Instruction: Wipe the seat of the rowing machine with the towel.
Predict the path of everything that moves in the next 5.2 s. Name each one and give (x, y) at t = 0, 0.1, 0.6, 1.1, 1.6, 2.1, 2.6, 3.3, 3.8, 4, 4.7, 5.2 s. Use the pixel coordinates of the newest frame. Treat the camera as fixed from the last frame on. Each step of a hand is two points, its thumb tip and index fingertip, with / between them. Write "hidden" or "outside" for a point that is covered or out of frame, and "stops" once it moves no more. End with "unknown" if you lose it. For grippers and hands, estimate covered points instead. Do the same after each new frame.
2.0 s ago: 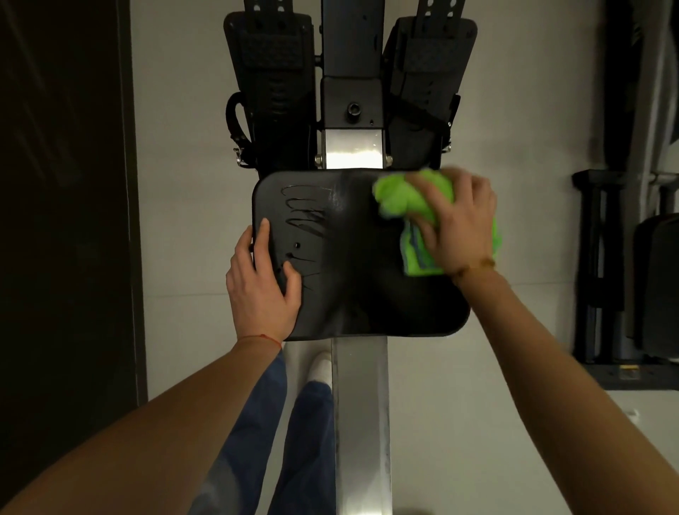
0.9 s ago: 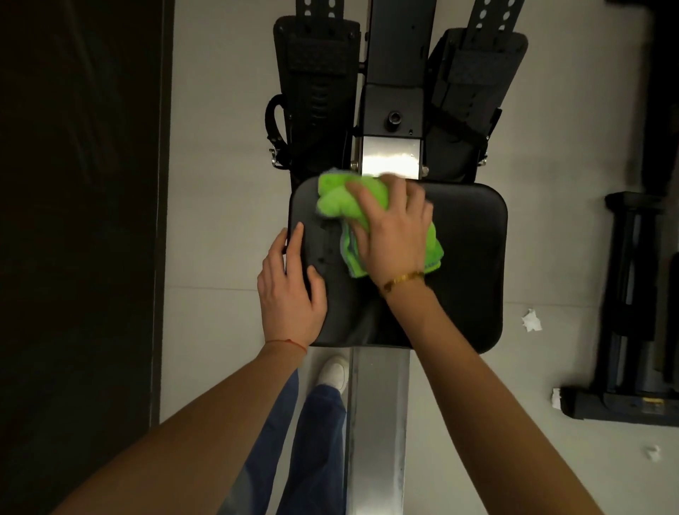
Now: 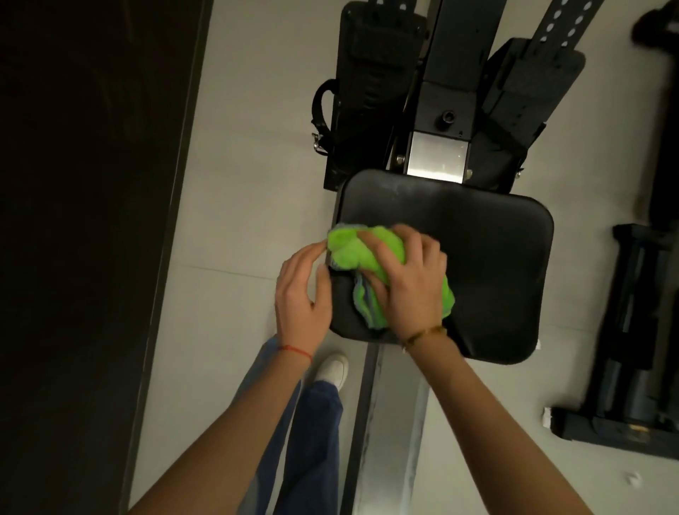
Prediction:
green towel: (382, 271) (387, 228) (386, 250) (388, 286) (441, 288) (415, 237) (408, 193) (388, 281) (473, 311) (500, 310) (492, 205) (437, 328)
left hand: (321, 265)/(325, 244) (331, 279)/(327, 251) (328, 281)/(324, 253) (331, 282)/(325, 254) (330, 281)/(325, 252) (332, 280)/(325, 252) (331, 280)/(325, 253) (332, 280)/(325, 251) (334, 265)/(329, 244) (348, 260)/(331, 239) stops
right hand: (364, 261)/(370, 230) (367, 215)/(375, 184) (363, 240)/(369, 206) (370, 280)/(374, 245) (426, 280)/(434, 248) (397, 219)/(412, 194) (390, 173)/(405, 146) (370, 279)/(376, 246) (457, 303)/(472, 272) (486, 298)/(499, 265) (482, 186)/(498, 161) (417, 332)/(429, 300)

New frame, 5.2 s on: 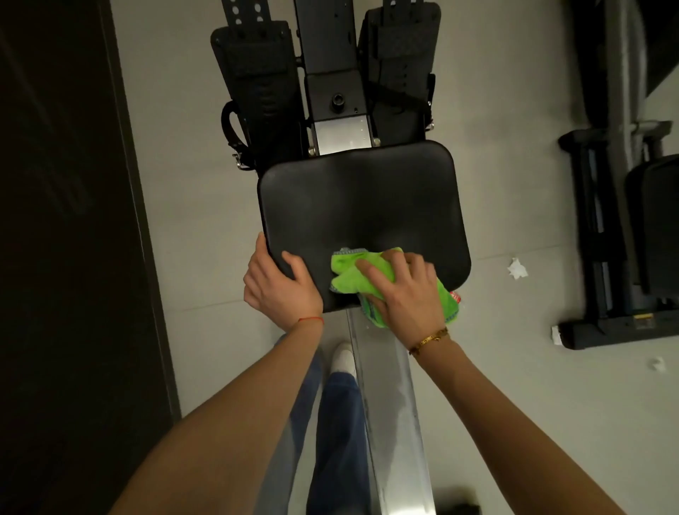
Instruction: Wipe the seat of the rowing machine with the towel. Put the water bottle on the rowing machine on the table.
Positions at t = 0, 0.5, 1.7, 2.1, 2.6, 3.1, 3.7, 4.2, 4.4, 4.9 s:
green towel: (387, 284) (423, 386) (381, 410) stops
left hand: (284, 255)/(263, 236) (331, 294)/(333, 272) outside outside outside outside outside outside outside outside
right hand: (368, 293)/(368, 262) (422, 379)/(440, 355) outside outside outside outside outside outside outside outside

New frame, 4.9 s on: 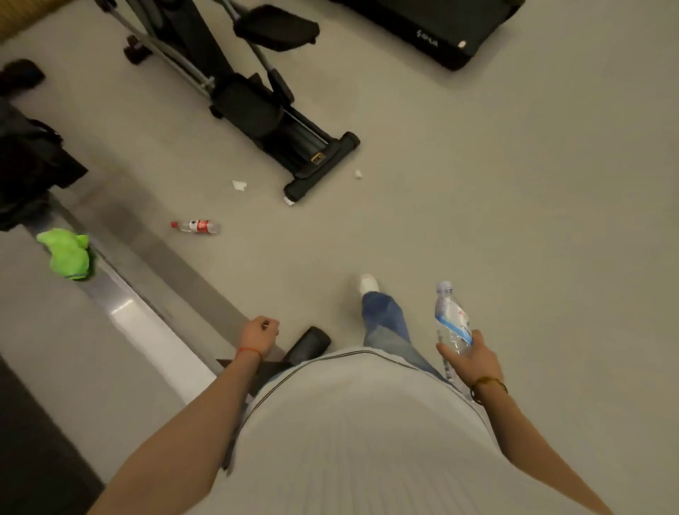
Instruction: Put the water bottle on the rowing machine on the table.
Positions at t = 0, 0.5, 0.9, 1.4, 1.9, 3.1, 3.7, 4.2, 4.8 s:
clear water bottle with blue label: (454, 337) (366, 140) (266, 86) (180, 82) (209, 159) (119, 42) (93, 73) (145, 146) (279, 256)
water bottle with red cap and label: (196, 226) (196, 226) (196, 226) (196, 226) (194, 228) (105, 160) (145, 205) (313, 187) (432, 225)
left hand: (273, 326)/(278, 331) (259, 264)/(268, 271) (197, 221)/(207, 229) (142, 165)/(144, 173) (195, 206)/(190, 220) (97, 119)/(73, 131) (133, 154)/(127, 181) (296, 146)/(310, 163) (416, 201)/(438, 209)
right hand: (440, 345)/(461, 342) (361, 155)/(375, 145) (264, 102)/(273, 89) (179, 92)/(187, 84) (209, 166)/(211, 158) (121, 57)/(125, 46) (105, 83)/(99, 78) (165, 146)/(146, 151) (293, 242)/(272, 253)

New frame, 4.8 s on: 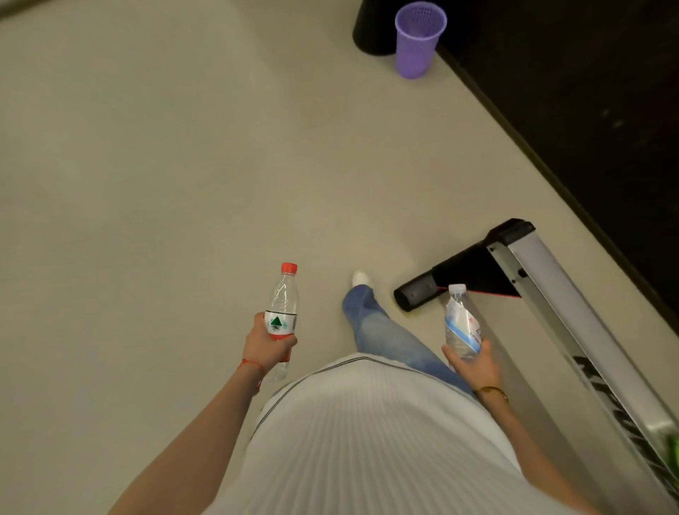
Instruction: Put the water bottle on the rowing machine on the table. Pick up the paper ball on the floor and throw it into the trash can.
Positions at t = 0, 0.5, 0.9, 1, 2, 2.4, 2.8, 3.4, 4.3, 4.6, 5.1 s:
clear water bottle with blue label: (464, 336) (425, 126) (410, 39) (414, 24) outside outside outside outside outside outside hidden
water bottle with red cap and label: (282, 315) (265, 159) (273, 46) (279, 10) outside outside outside outside outside outside hidden
left hand: (294, 340)/(277, 321) (275, 172)/(262, 162) (282, 56)/(269, 51) (287, 21)/(275, 14) outside outside outside outside outside outside outside
right hand: (443, 348)/(468, 346) (410, 136)/(432, 135) (397, 48)/(416, 50) (400, 31)/(419, 33) outside outside outside outside outside outside outside

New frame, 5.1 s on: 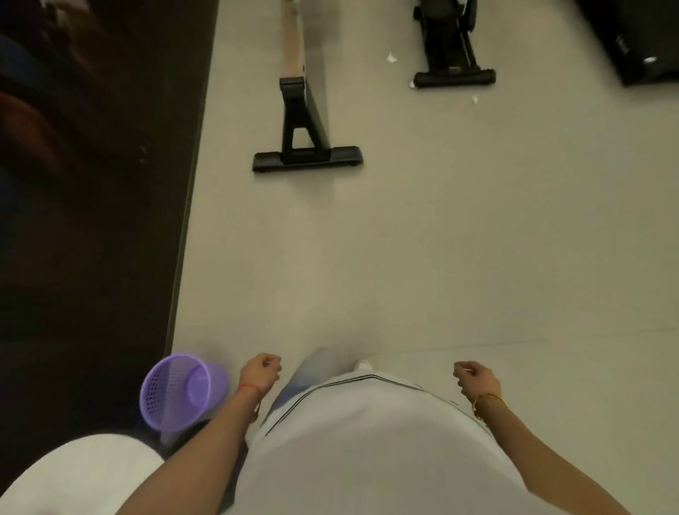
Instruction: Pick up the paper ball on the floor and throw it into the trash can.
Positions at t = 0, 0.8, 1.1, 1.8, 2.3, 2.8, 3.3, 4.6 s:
crumpled white paper ball: (412, 84) (412, 84) (412, 84) (412, 84) (412, 84) (412, 84) (412, 84) (381, 73)
left hand: (274, 369)/(277, 370) (361, 141)/(362, 148) (388, 98)/(390, 105) (404, 15)/(402, 26) outside (421, 37)/(421, 38) (415, 91)/(411, 85) (382, 72)/(379, 72)
right hand: (455, 373)/(451, 373) (495, 206)/(493, 211) (513, 151)/(510, 157) (511, 4)/(508, 10) outside (476, 51)/(478, 54) (467, 100)/(469, 99) (388, 61)/(388, 59)

